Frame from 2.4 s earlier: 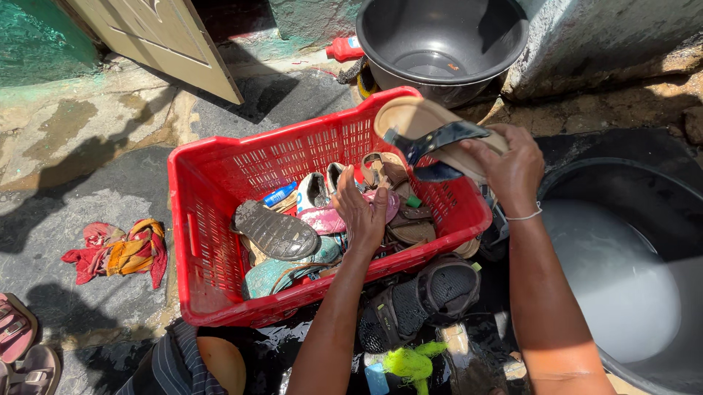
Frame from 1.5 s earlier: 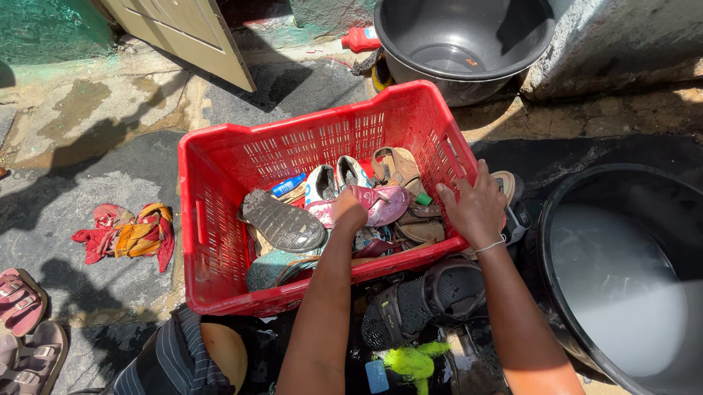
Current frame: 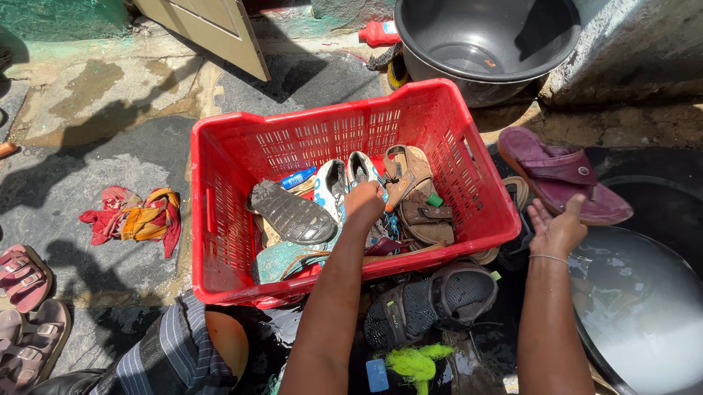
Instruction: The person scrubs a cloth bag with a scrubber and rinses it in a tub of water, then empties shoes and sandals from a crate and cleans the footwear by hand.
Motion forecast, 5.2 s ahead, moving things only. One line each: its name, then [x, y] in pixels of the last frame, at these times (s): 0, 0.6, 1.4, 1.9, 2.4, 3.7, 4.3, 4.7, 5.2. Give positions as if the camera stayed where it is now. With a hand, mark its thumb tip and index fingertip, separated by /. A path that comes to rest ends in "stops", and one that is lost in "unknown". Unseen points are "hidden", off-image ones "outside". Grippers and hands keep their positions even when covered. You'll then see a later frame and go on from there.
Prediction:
pink-purple flip-flop: [562, 178] [532, 202] stops
black flip-flop: [292, 213] [292, 213] [289, 186] [304, 134] [408, 171] [517, 220] stops
teal flip-flop: [288, 261] [288, 261] [288, 261] [288, 261] [288, 261] [299, 256] [344, 196] [429, 184] [548, 210]
left hand: [378, 193]/[378, 195] [343, 238]/[324, 192] [320, 188]/[316, 160] [303, 149]/[286, 130] [339, 146]/[348, 147] [321, 261]/[310, 254] [360, 204]/[339, 177] [419, 181]/[408, 150] [365, 201]/[353, 191]
right hand: [576, 195]/[562, 199] [431, 212]/[447, 191] [434, 208]/[443, 206] [436, 201]/[450, 193] [478, 184]/[475, 173] [429, 203]/[437, 201] [431, 200]/[440, 201] [434, 230]/[443, 191] [555, 202]/[570, 208]

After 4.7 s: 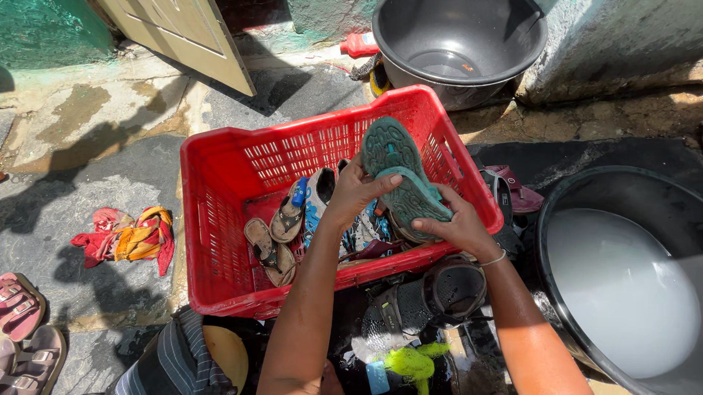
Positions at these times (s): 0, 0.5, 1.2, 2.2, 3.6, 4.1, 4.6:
teal flip-flop: [402, 179] [521, 199] [484, 242] stops
beige thong sandal with black strap: [287, 217] [287, 217] [287, 217] hidden [382, 192] [387, 178] [400, 164]
thin wooden stick: hidden hidden hidden [336, 256] [338, 246] [356, 230] [282, 186]
left hand: [396, 178]/[385, 151] [351, 204]/[340, 196] [337, 204]/[341, 191] [301, 221]/[295, 214] [342, 213]/[338, 214] [326, 215]/[329, 216] [292, 186]/[284, 189]
right hand: [416, 225]/[422, 188] [528, 192]/[543, 197] [416, 201]/[421, 203] [392, 226]/[407, 218] [403, 205]/[420, 217] [414, 198]/[424, 207] [426, 195]/[429, 204]

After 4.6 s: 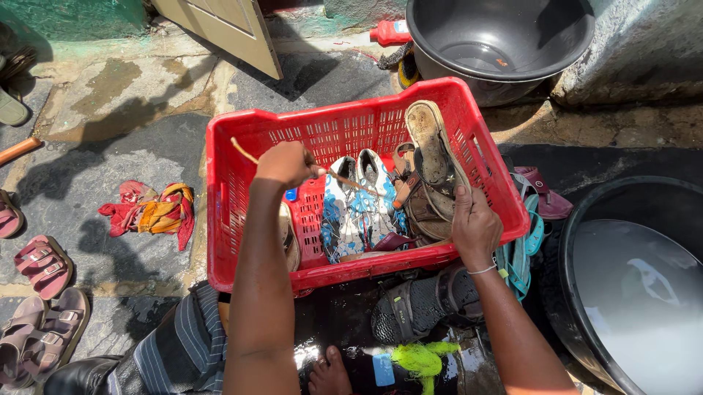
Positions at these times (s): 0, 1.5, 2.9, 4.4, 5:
beige thong sandal with black strap: [436, 154] [440, 156] [589, 202] [615, 205] [615, 205]
beige thong sandal with black strap: [289, 238] [285, 221] [506, 270] stops
brown strapped sandal: [421, 203] [421, 203] [421, 203] [487, 133] [586, 156]
left hand: [323, 169]/[314, 172] [329, 252]/[304, 251] [491, 204]/[486, 201] [458, 187]/[485, 157] [439, 189]/[429, 160]
right hand: [461, 188]/[462, 197] [464, 190]/[464, 200] [549, 190]/[551, 189] [456, 198]/[480, 168] [577, 183]/[557, 161]

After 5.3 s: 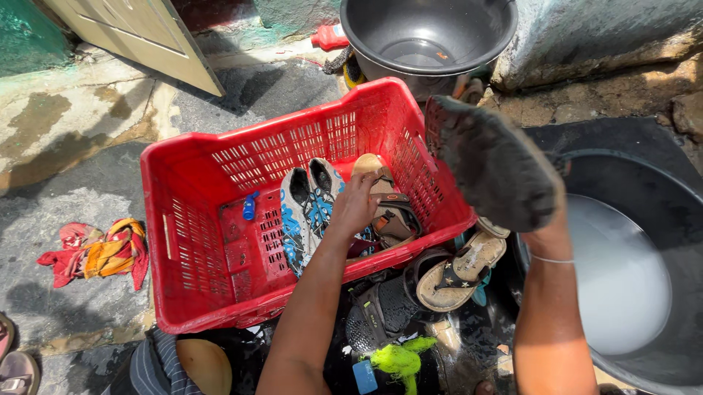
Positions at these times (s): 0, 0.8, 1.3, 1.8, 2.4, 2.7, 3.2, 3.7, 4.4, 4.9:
red plastic crate: [301, 208] [301, 208] [301, 208] [301, 208] [301, 208] [301, 208] [301, 208] [301, 208] [238, 195] [257, 210]
brown strapped sandal: [492, 159] [488, 183] [480, 171] [472, 166] [479, 172] [486, 169] [485, 177] [495, 184] [480, 245] [396, 255]
brown strapped sandal: [384, 200] [379, 198] [381, 198] [380, 199] [389, 146] [446, 210] [475, 257] [471, 267] stops
left hand: [378, 200]/[372, 176] [374, 212]/[379, 198] [389, 211]/[384, 173] [378, 223]/[378, 212] [401, 151]/[401, 128] [448, 207]/[458, 167] [484, 308]/[517, 296] [441, 259]/[421, 233] [369, 210]/[343, 206] [385, 211]/[369, 199]
right hand: [522, 177]/[517, 145] [541, 189]/[519, 196] [526, 176]/[511, 193] [505, 168]/[492, 175] [510, 154]/[485, 170] [516, 159]/[496, 160] [510, 162]/[504, 167] [491, 175]/[494, 184] [479, 241]/[494, 238] [382, 186]/[383, 188]

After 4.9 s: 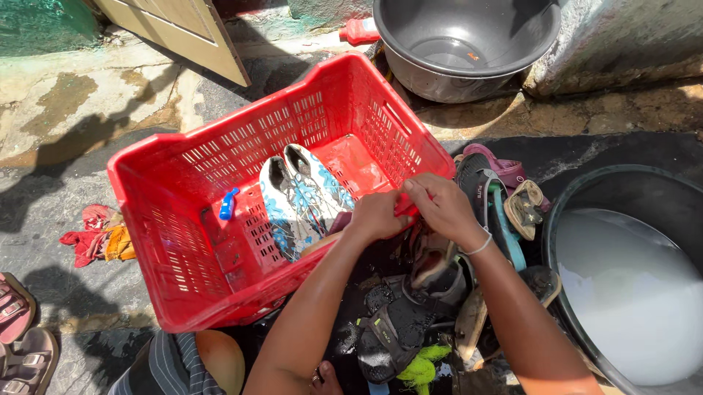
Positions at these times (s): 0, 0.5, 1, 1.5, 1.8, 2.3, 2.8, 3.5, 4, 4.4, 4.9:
maroon sandal with tan sole: [334, 230] [334, 230] [348, 230] [309, 125] [329, 106] [445, 209] [454, 212] [458, 215] hidden hidden hidden
pair of white and blue sneakers: [304, 201] [304, 201] [304, 201] [304, 201] [304, 201] [304, 201] [319, 205] [321, 118] [552, 174] [500, 244] [483, 244]
left hand: [407, 210]/[393, 196] [337, 199]/[331, 197] [374, 246]/[362, 229] [354, 149]/[338, 134] [383, 138]/[369, 122] [384, 145]/[378, 135] [330, 200]/[316, 179] [357, 149]/[341, 126] [555, 206]/[533, 169] [497, 233]/[499, 215] [441, 172]/[423, 140]
right hand: [408, 185]/[409, 187] [388, 202]/[404, 217] [397, 214]/[408, 224] [389, 203]/[403, 215] [445, 202]/[439, 215] [489, 194]/[484, 208] [473, 212]/[485, 213] [481, 207]/[486, 208] outside/[670, 176] [579, 203]/[563, 226] [479, 226]/[484, 252]

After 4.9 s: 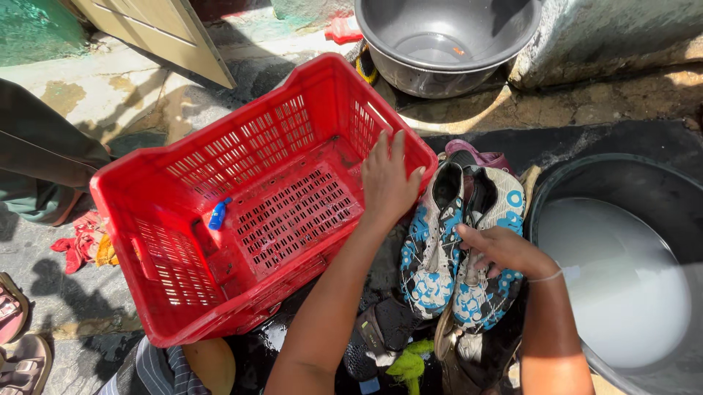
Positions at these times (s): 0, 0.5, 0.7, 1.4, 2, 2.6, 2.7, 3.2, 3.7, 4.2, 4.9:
left hand: [421, 172]/[402, 140] [380, 165]/[391, 193] [376, 168]/[383, 181] [377, 184]/[385, 183] [387, 167]/[373, 188] [387, 180]/[389, 176] [383, 177]/[390, 175] [358, 159]/[361, 161] [382, 224]/[367, 201] [372, 221]/[371, 218] [396, 239]/[383, 235]
right hand: [462, 223]/[470, 249] [597, 211]/[581, 214] [593, 265]/[581, 264] [478, 146]/[464, 155] [583, 259]/[575, 264] [407, 144]/[396, 157] [395, 153]/[393, 159] [389, 157]/[402, 172] [398, 134]/[410, 144] [399, 139]/[419, 158] [413, 156]/[425, 175]

